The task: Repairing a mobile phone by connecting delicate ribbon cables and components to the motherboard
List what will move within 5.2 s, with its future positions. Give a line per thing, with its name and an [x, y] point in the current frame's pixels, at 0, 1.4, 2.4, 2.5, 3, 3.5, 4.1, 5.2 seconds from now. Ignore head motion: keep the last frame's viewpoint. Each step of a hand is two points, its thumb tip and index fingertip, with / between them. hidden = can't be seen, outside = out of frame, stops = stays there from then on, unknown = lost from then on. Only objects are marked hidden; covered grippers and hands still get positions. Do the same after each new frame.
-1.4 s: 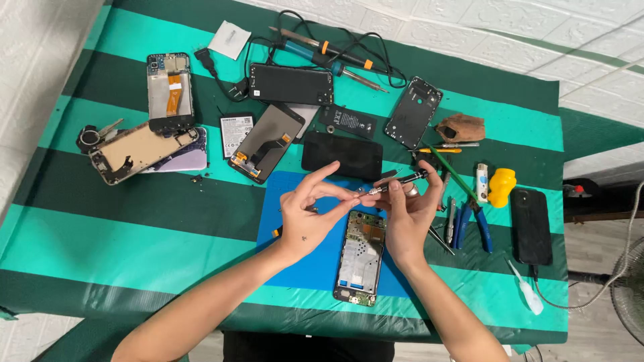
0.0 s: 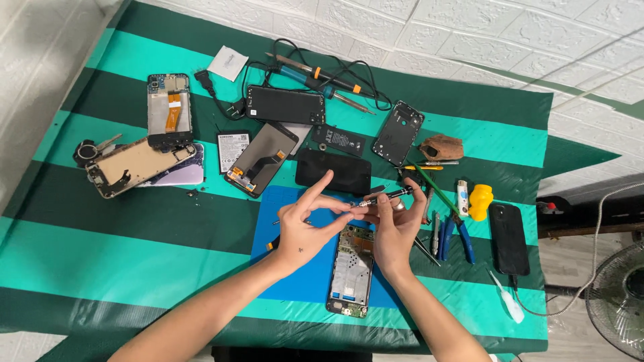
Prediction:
black precision screwdriver: [385, 196] [389, 198] [379, 196] [379, 197] [380, 196] [380, 197] [384, 193] [395, 228]
left hand: [349, 215]/[332, 171] [349, 215]/[337, 177] [349, 209]/[340, 181] [350, 209]/[341, 182] [348, 212]/[337, 178] [350, 217]/[335, 177] [353, 219]/[335, 176] [359, 255]/[362, 233]
right hand: [382, 198]/[407, 180] [379, 200]/[407, 182] [373, 204]/[410, 181] [374, 203]/[409, 180] [373, 203]/[408, 179] [371, 202]/[408, 177] [377, 198]/[414, 172] [381, 235]/[419, 209]

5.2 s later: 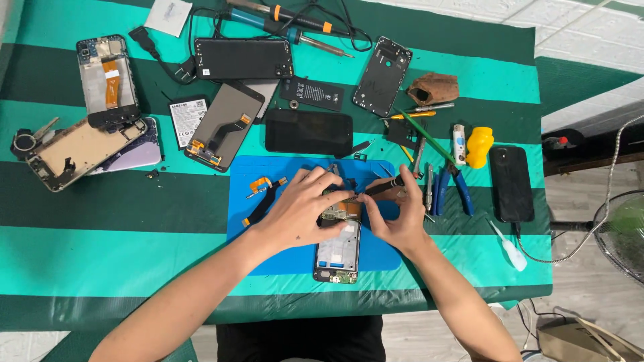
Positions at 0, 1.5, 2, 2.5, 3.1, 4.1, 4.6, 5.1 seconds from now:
black precision screwdriver: [382, 187] [369, 196] stops
right hand: [368, 197]/[407, 164] [357, 198]/[379, 174] [359, 199]/[366, 180] [356, 198]/[362, 181] [355, 196]/[366, 180] [359, 195]/[361, 179] stops

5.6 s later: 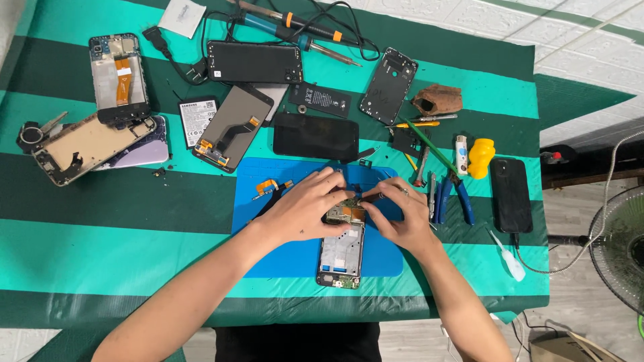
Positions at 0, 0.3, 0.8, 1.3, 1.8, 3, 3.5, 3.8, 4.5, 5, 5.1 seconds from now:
black precision screwdriver: [373, 198] [411, 180] [389, 204] [385, 192] stops
open phone chassis with green motherboard: [342, 244] [342, 244] [341, 243] [341, 242] [340, 243] [339, 241] [342, 234] [332, 219] [327, 213] stops
left hand: [348, 225]/[344, 201] [347, 225]/[343, 200] [344, 223]/[338, 199] [342, 222]/[333, 198] [343, 221]/[339, 197] [339, 222]/[334, 195] [347, 221]/[347, 170] [346, 205]/[344, 169] [345, 215]/[359, 192] [352, 221]/[360, 190] [351, 220]/[356, 190]
right hand: [366, 200]/[377, 178] [401, 186]/[416, 157] [386, 207]/[373, 178] [354, 232]/[364, 190] [353, 224]/[359, 195] [357, 219]/[357, 206] [369, 208]/[367, 185] [368, 206]/[368, 188] [366, 214]/[362, 205] [367, 214]/[366, 208] [362, 214]/[361, 207]

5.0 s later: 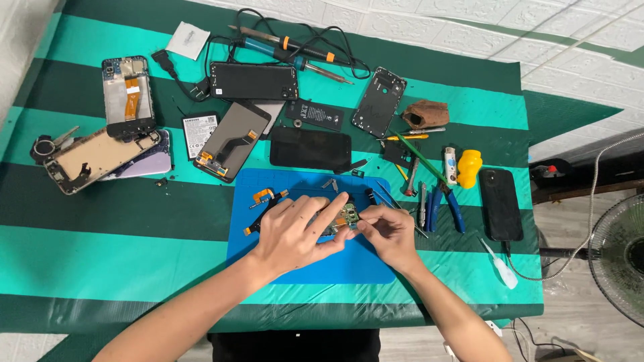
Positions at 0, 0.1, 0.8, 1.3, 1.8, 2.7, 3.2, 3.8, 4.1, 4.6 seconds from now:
open phone chassis with green motherboard: [320, 221] [320, 221] [317, 215] [315, 214] [317, 216] [331, 211] [334, 206] [336, 205] stops
left hand: [343, 226]/[349, 196] [342, 225]/[345, 196] [342, 215]/[336, 187] [344, 217]/[329, 186] [343, 215]/[333, 185] [347, 226]/[350, 192] [334, 220]/[357, 204] [338, 221]/[352, 204] [343, 221]/[357, 200] [346, 222]/[368, 204]
right hand: [360, 223]/[359, 217] [355, 222]/[354, 215] [352, 225]/[350, 211] [346, 230]/[343, 214] [350, 228]/[347, 212] [364, 218]/[361, 205] [362, 214]/[362, 206] [363, 222]/[364, 205] [367, 221]/[366, 206] [367, 222]/[369, 213]

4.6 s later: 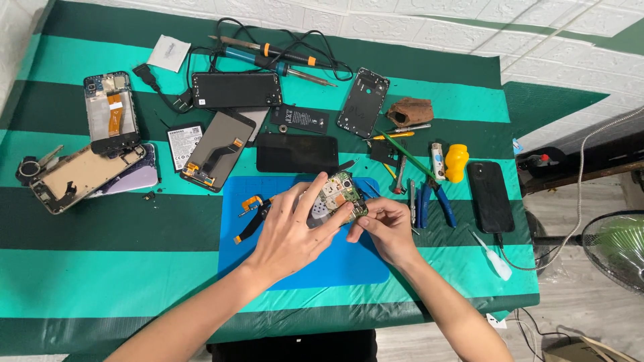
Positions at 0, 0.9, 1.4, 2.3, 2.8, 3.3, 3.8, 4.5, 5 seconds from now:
open phone chassis with green motherboard: [326, 206] [332, 210] [323, 230] [318, 230] [308, 222] [291, 221] stops
left hand: [333, 224]/[353, 204] [338, 232]/[345, 204] [326, 226]/[339, 211] [324, 224]/[325, 228] [327, 221]/[334, 198] [322, 227]/[333, 205] [320, 235]/[331, 201] [326, 226]/[332, 201] [322, 225]/[332, 202]
right hand: [357, 222]/[358, 213] [360, 215]/[365, 214] [349, 228]/[354, 220] [344, 232]/[348, 225] [347, 232]/[357, 210] [332, 230]/[335, 223] [330, 228]/[332, 222] [332, 230]/[334, 225] [330, 238]/[337, 224]

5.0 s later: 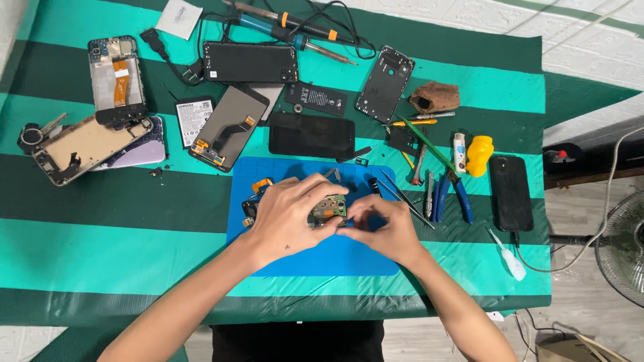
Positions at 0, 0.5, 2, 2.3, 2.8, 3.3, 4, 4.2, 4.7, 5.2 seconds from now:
black precision screwdriver: [377, 189] [377, 189] hidden [385, 201] [386, 196] [386, 197] [369, 198] [370, 199] [369, 202] [368, 204]
open phone chassis with green motherboard: [302, 209] [321, 217] [320, 207] [306, 207] stops
left hand: [334, 217]/[346, 193] [346, 217]/[358, 208] [346, 214]/[352, 186] [336, 225]/[340, 183] [340, 235]/[342, 207] [341, 233]/[343, 231] [335, 243]/[344, 223] [335, 244]/[341, 224] [343, 260]/[348, 219] [342, 259]/[347, 220]
right hand: [339, 229]/[348, 215] [351, 223]/[353, 215] [356, 210]/[354, 207] [372, 196]/[371, 193] [385, 204]/[382, 173] [376, 204]/[400, 182] [364, 213]/[379, 195] [362, 213]/[378, 197] [360, 218]/[377, 204] [360, 219]/[377, 207]

